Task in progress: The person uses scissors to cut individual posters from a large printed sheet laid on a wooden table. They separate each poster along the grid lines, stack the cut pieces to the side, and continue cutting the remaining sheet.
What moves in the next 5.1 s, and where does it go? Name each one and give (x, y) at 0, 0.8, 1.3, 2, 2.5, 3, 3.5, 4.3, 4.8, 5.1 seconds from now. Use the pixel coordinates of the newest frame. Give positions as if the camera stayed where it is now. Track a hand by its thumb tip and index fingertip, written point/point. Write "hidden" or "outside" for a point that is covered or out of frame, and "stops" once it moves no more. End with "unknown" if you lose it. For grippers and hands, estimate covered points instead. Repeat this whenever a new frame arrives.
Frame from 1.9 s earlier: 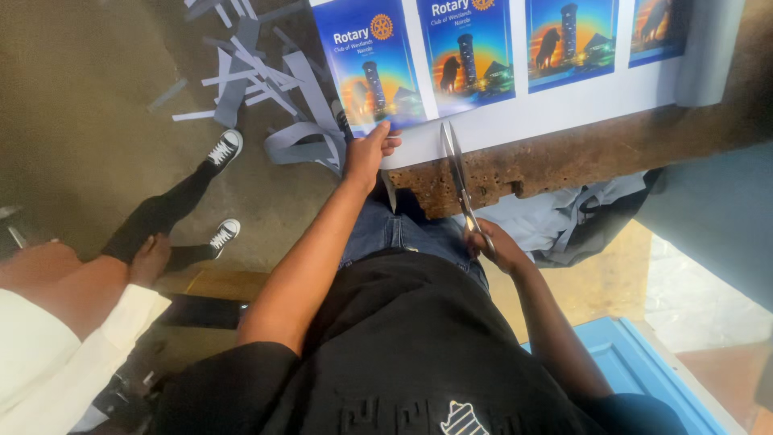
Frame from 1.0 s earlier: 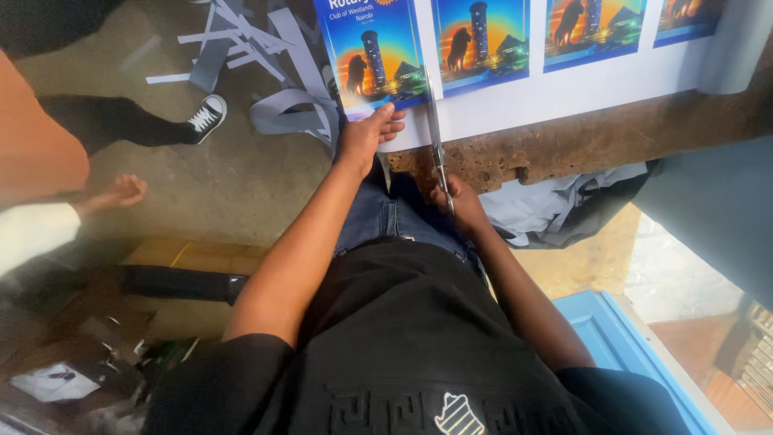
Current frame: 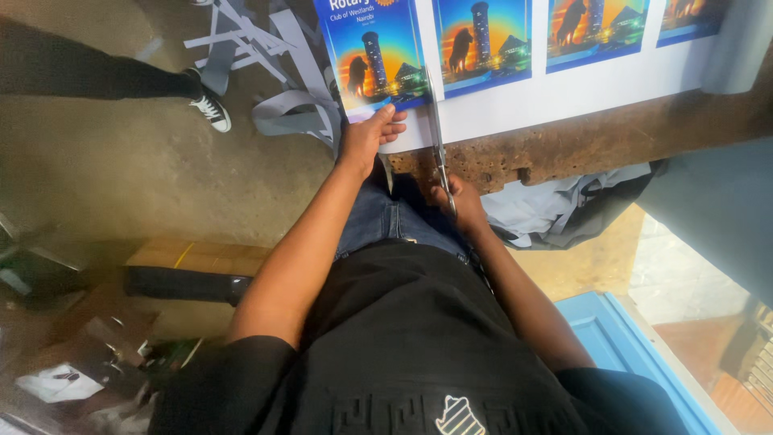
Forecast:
metal scissors: (438, 147) (438, 146) (436, 134) (433, 115) (430, 97) (429, 88) (426, 74) (424, 56) (424, 49) (423, 49)
single blue Rotary poster: (374, 52) (373, 50) (373, 49) (373, 50) (374, 45) (372, 41) (371, 35) (371, 29) stops
right hand: (431, 186)/(439, 189) (426, 179)/(438, 188) (422, 164)/(437, 173) (413, 147)/(432, 160) (407, 124)/(429, 140) (404, 116)/(428, 134) (399, 103)/(423, 121) (397, 86)/(424, 106) (394, 81)/(424, 100) (394, 80)/(422, 100)

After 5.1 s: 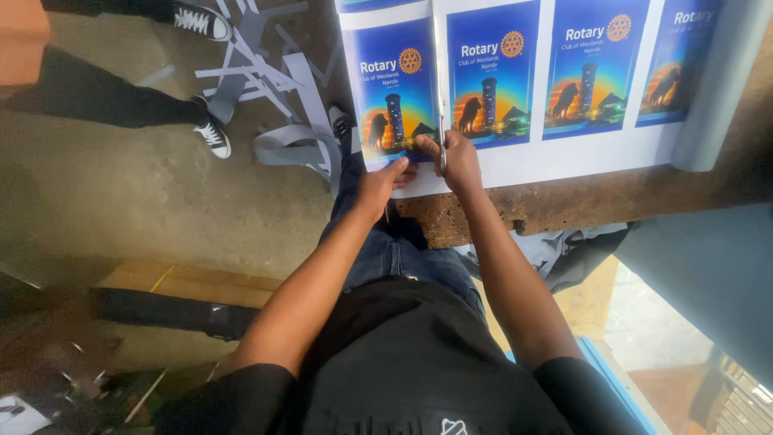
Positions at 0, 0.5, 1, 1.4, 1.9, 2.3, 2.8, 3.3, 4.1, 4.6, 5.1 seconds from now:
metal scissors: (441, 114) (441, 112) (454, 169) (466, 183) (473, 114) (448, 112) (440, 77) (437, 62) (435, 78) (434, 59) (436, 47)
single blue Rotary poster: (394, 88) (389, 88) (394, 97) outside outside outside outside outside outside stops
left hand: (409, 158)/(412, 164) (408, 160)/(412, 163) (405, 177)/(399, 180) (392, 76)/(394, 80) (389, 45)/(386, 55) outside outside outside outside stops
right hand: (413, 137)/(436, 156) (412, 136)/(438, 154) (445, 208)/(460, 216) (458, 222)/(468, 232) (451, 148)/(459, 170) (433, 149)/(444, 168) (423, 115)/(437, 132) (420, 96)/(435, 118) (418, 112)/(431, 129) (416, 90)/(433, 109) (411, 79)/(434, 100)

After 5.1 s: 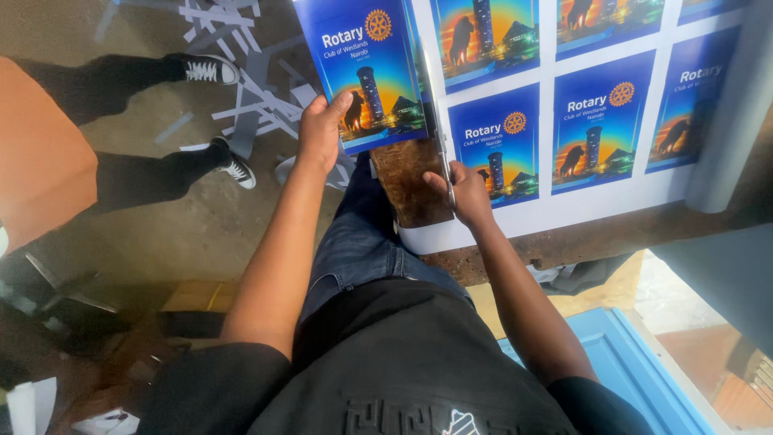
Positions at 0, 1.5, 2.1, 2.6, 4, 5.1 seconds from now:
metal scissors: (442, 143) (434, 107) (431, 94) (431, 89) (426, 59) (425, 50)
single blue Rotary poster: (366, 70) (361, 64) (360, 61) (360, 58) stops
right hand: (423, 177)/(446, 189) (409, 138)/(432, 153) (404, 121)/(432, 136) (404, 117)/(431, 132) (398, 83)/(429, 101) (397, 77)/(429, 94)

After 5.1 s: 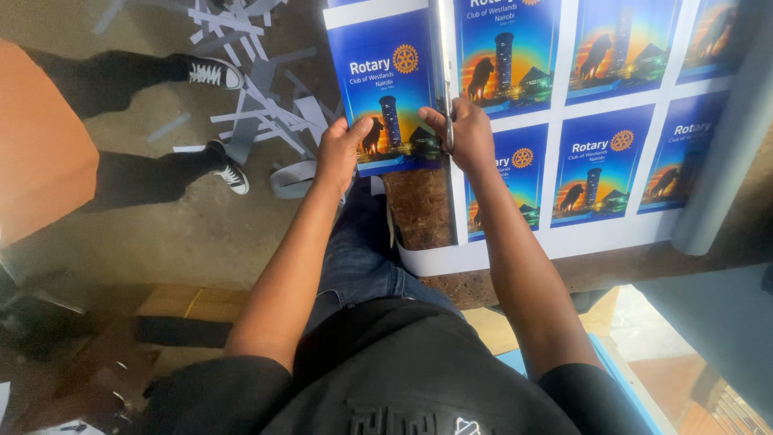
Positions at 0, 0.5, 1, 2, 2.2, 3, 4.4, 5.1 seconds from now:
metal scissors: (447, 87) (460, 167) (557, 156) (574, 157) (572, 158) (579, 183) (397, 279) (413, 169)
single blue Rotary poster: (386, 87) (383, 92) (372, 92) (504, 113) (494, 108) stops
left hand: (378, 118)/(376, 113) (372, 121)/(369, 118) (360, 122)/(357, 121) (471, 133)/(467, 137) (468, 138)/(447, 149) (361, 270)/(355, 254) (265, 243)/(264, 230) (228, 153)/(233, 144)
right hand: (418, 110)/(446, 127) (451, 211)/(466, 217) (517, 182)/(543, 192) (526, 163)/(580, 169) (523, 163)/(578, 168) (521, 211)/(566, 216) (376, 299)/(401, 296) (385, 202)/(399, 218)

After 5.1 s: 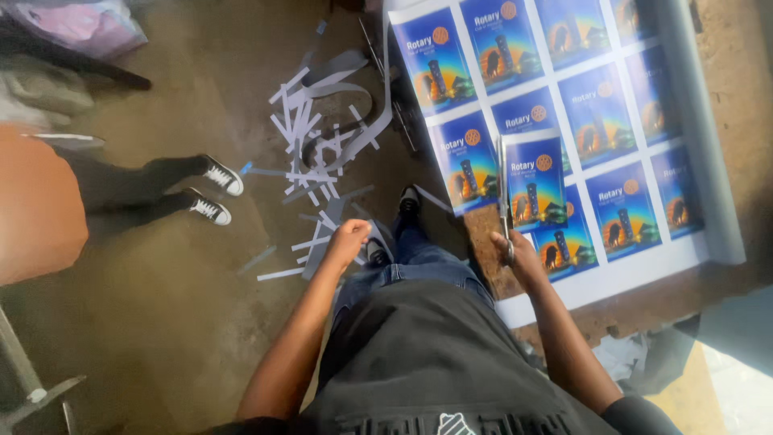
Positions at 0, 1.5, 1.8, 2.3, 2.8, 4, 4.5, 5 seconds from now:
metal scissors: (504, 208) (504, 164) (501, 157) (499, 161) (497, 140) (491, 134) (487, 127) (484, 119)
left hand: (371, 228)/(368, 226) (450, 129)/(438, 137) (451, 128)/(441, 137) (450, 128)/(441, 137) (452, 127)/(443, 136) (455, 123)/(445, 132) (455, 122)/(447, 133) (451, 135)/(444, 144)
right hand: (490, 232)/(499, 245) (498, 174)/(501, 182) (494, 168)/(499, 178) (493, 173)/(499, 181) (490, 158)/(495, 163) (484, 154)/(490, 161) (480, 143)/(486, 150) (478, 135)/(483, 142)

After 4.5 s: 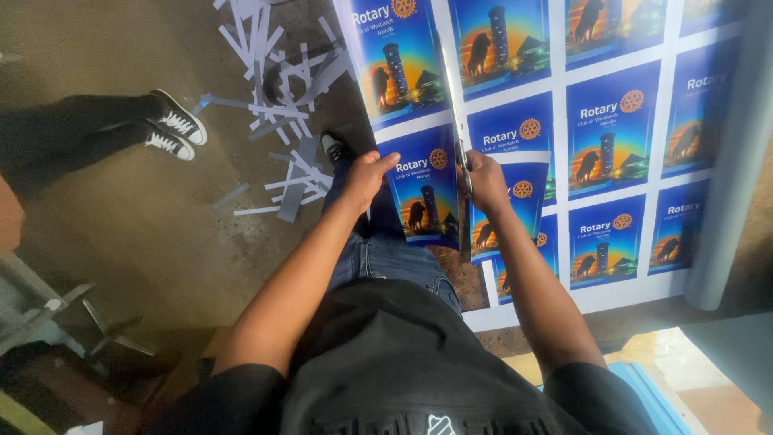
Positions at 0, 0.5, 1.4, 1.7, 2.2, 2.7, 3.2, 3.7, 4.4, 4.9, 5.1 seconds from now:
metal scissors: (460, 143) (459, 131) (456, 115) (454, 103) (454, 94) (452, 85) (449, 73) (448, 64) (450, 63) (455, 76) (493, 117)
left hand: (413, 150)/(402, 160) (411, 154)/(402, 163) (410, 156)/(401, 165) (412, 153)/(403, 164) (417, 153)/(407, 162) (413, 152)/(406, 160) (414, 153)/(406, 163) (413, 151)/(407, 161) (412, 153)/(404, 162) (414, 155)/(407, 162) (423, 156)/(417, 157)
right hand: (446, 167)/(455, 172) (446, 156)/(453, 160) (438, 139)/(451, 146) (438, 130)/(450, 135) (436, 119)/(450, 125) (434, 109)/(448, 117) (440, 96)/(448, 103) (437, 89)/(447, 98) (440, 90)/(451, 95) (447, 103)/(458, 111) (497, 166)/(508, 165)

